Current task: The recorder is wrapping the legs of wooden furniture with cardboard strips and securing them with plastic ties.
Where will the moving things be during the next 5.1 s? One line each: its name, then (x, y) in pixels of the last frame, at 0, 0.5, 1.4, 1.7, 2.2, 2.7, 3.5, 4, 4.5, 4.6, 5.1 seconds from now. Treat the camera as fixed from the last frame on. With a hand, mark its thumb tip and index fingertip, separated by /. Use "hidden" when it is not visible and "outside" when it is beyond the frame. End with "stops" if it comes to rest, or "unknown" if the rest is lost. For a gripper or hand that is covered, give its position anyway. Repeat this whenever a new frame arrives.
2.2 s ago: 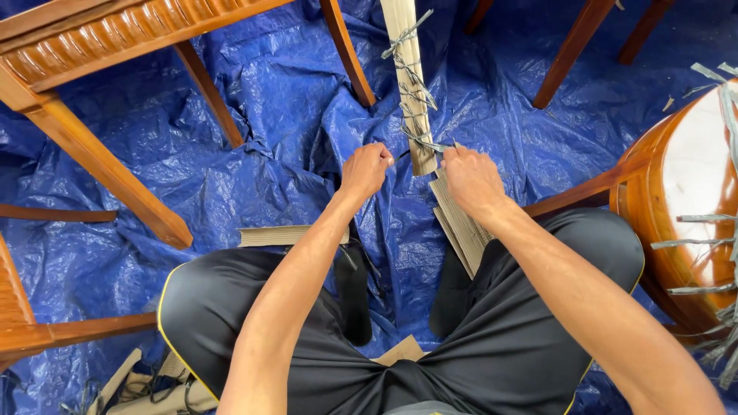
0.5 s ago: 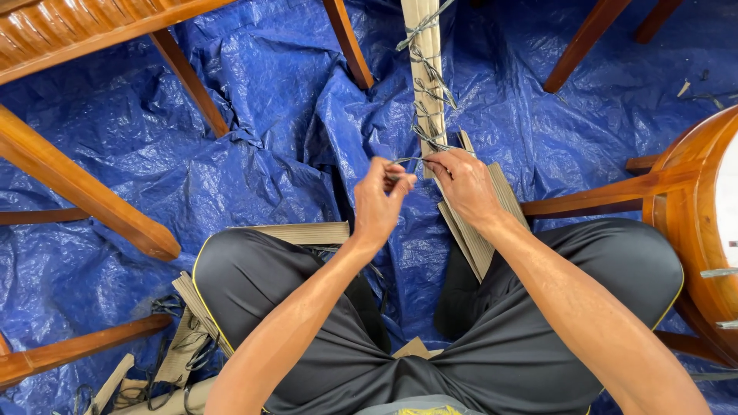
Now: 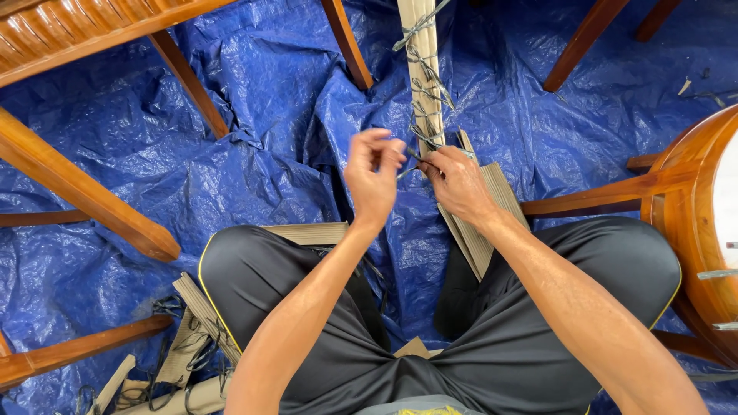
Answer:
gray plastic tie: (416, 163) (418, 164) (432, 156) stops
left hand: (398, 144)/(390, 136) (413, 164)/(417, 160) (399, 146)/(403, 148) (399, 147)/(402, 149) (425, 161)/(422, 158) (393, 143)/(396, 148) (432, 157)/(424, 155) (422, 161)/(426, 151) (428, 159)/(423, 158) (429, 155)/(425, 160) (428, 153)/(429, 160)
right hand: (422, 166)/(424, 164) (425, 171)/(422, 164) (462, 154)/(462, 163) (460, 153)/(461, 161) (438, 163)/(434, 154) (440, 158)/(438, 155) (431, 166)/(432, 159) (426, 158)/(427, 156) (438, 162)/(439, 155) (437, 162)/(440, 158) (436, 166)/(436, 162)

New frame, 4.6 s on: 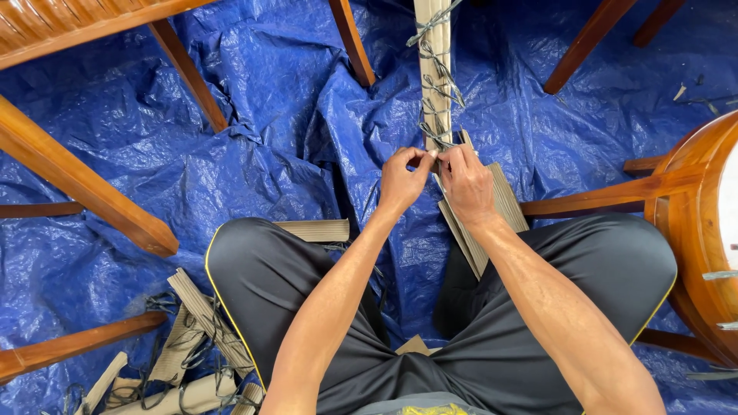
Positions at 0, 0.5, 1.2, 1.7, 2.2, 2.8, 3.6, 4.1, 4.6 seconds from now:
left hand: (433, 155)/(429, 159) (432, 152)/(432, 159) (431, 156)/(434, 160) (432, 160)/(427, 156) (430, 159)/(428, 158) (434, 152)/(433, 159) (419, 147)/(420, 152) (395, 123)/(392, 121) (404, 121)/(401, 116)
right hand: (442, 161)/(445, 158) (441, 165)/(441, 161) (439, 168)/(442, 164) (440, 160)/(437, 153) (437, 163)/(442, 159) (439, 161)/(445, 157) (453, 161)/(460, 163) (671, 148)/(678, 144) outside

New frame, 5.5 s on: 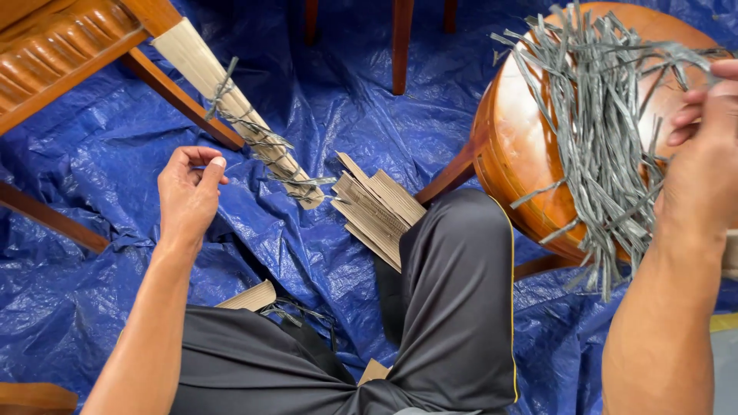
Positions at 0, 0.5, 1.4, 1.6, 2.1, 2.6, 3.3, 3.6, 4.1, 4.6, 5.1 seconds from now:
gray plastic tie: (690, 60) (563, 7) (282, 125) (286, 128) (223, 157) (228, 125) (251, 102) (250, 83) (280, 84) (253, 66) (236, 85)
gray plastic tie: (703, 69) (600, 79) (322, 88) (328, 89) (322, 104) (320, 107) (521, 101) hidden hidden hidden hidden
left hand: (222, 161)/(217, 157) (209, 151)/(205, 150) (283, 144)/(300, 149) (283, 146)/(302, 151) (222, 126)/(245, 133) (230, 128)/(253, 137) (252, 106)/(278, 102) (241, 80)/(263, 60) (231, 90)/(251, 101) (205, 97)/(219, 92) (198, 112)/(202, 105)
right hand: (720, 88)/(710, 79) (626, 20)/(618, 14) (284, 104)/(275, 115) (289, 103)/(285, 118) (304, 94)/(302, 112) (327, 89)/(318, 105) (459, 90)/(448, 82) (262, 96)/(254, 98) (284, 78)/(272, 75) (270, 57)/(262, 59) (247, 85)/(242, 79)

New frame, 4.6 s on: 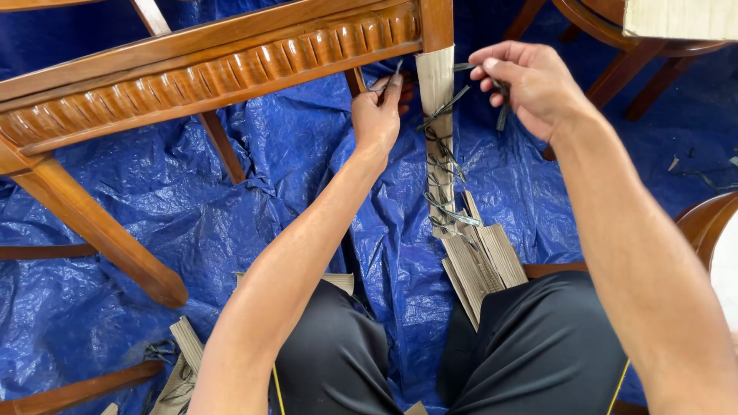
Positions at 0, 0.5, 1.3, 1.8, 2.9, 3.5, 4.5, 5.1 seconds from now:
gray plastic tie: (459, 68) (446, 81) (430, 84) (442, 78) (434, 77) hidden (434, 82) (439, 85)
left hand: (399, 77)/(408, 77) (402, 92)/(405, 86) (421, 100)/(420, 89) (438, 91)/(438, 55) (412, 80)/(405, 77) (443, 93)/(440, 82) (417, 85)/(424, 80) (432, 60)/(430, 94)
right hand: (484, 68)/(473, 66) (456, 86)/(453, 78) (453, 73)/(450, 74) (468, 61)/(462, 65) (451, 56)/(454, 62) (432, 87)/(427, 72) (434, 79)/(430, 79) (431, 83)/(437, 75)

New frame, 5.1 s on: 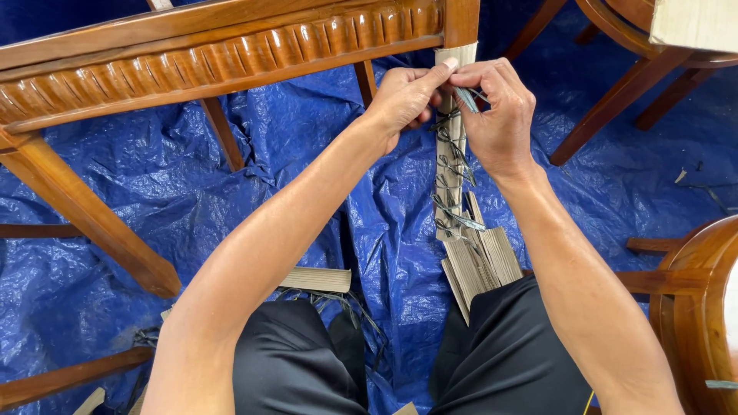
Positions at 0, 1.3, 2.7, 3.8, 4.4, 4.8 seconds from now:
gray plastic tie: (457, 90) (452, 76) (453, 82) (455, 84) (445, 83) (444, 85)
left hand: (450, 63)/(445, 98) (441, 81)/(436, 63) (426, 84)/(419, 81) (451, 85)/(447, 73) (420, 91)/(411, 90) (441, 101)/(424, 99)
right hand: (449, 88)/(457, 80) (483, 58)/(490, 66) (467, 95)/(471, 84) (484, 58)/(475, 64) (459, 71)/(463, 79) (447, 73)/(453, 72)

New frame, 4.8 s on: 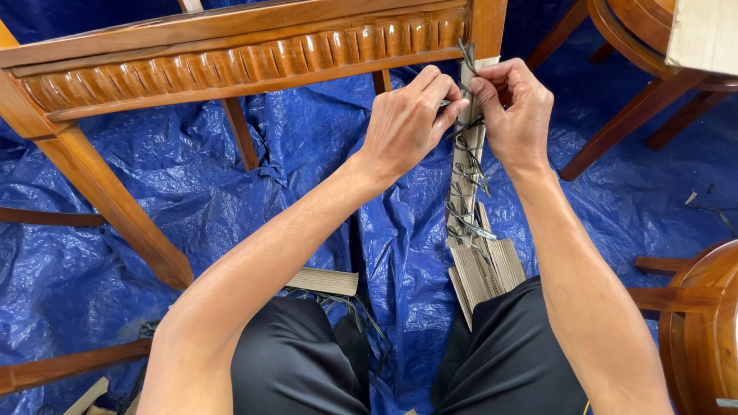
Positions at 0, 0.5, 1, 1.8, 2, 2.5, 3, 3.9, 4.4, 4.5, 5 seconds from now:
gray plastic tie: (468, 88) (473, 85) (478, 82) (485, 91) (486, 87) (481, 81) (482, 79) (483, 86) (481, 84) stops
left hand: (465, 103)/(448, 100) (503, 57)/(482, 57) (464, 78)/(471, 76) (473, 86)/(463, 77) (471, 84)/(464, 77) (477, 70)/(481, 66) (471, 77)/(469, 67) (470, 76)/(470, 61) (469, 71)/(468, 58) (467, 72)/(467, 59) (406, 126)/(409, 116)
right hand: (472, 77)/(478, 76) (475, 88)/(479, 85) (481, 81)/(481, 87) (483, 84)/(488, 73) (486, 79)/(495, 77) (486, 78)/(494, 77) (485, 81)/(495, 81) (484, 102)/(496, 104) (490, 104)/(500, 107) (492, 102)/(504, 103) (700, 92)/(674, 128)

